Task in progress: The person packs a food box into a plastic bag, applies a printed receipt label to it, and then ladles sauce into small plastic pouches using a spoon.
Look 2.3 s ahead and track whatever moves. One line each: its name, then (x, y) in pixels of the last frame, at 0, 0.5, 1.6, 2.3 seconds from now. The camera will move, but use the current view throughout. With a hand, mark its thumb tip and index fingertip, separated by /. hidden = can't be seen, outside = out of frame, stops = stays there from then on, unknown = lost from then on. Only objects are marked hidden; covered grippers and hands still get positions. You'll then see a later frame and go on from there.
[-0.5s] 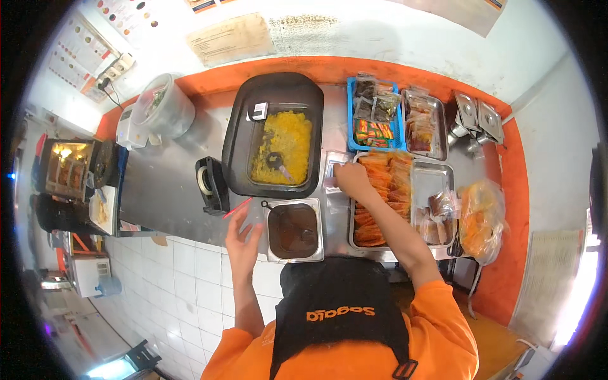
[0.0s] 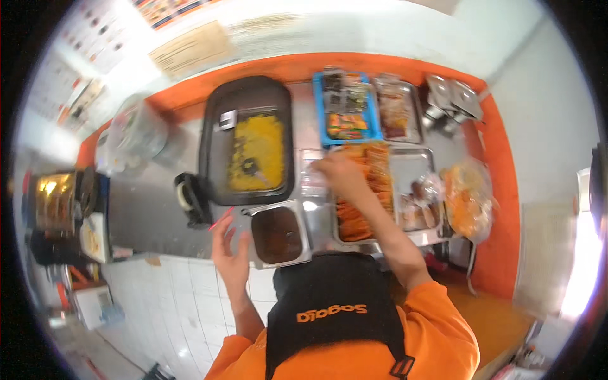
small clear plastic pouch: (312, 168) (305, 237) (307, 254) (281, 258)
left hand: (243, 232)/(229, 215) (297, 244)/(297, 240) (304, 273)/(303, 268) (273, 262)/(270, 261)
right hand: (324, 170)/(315, 165) (314, 239)/(315, 224) (306, 269)/(310, 269) (296, 270)/(292, 262)

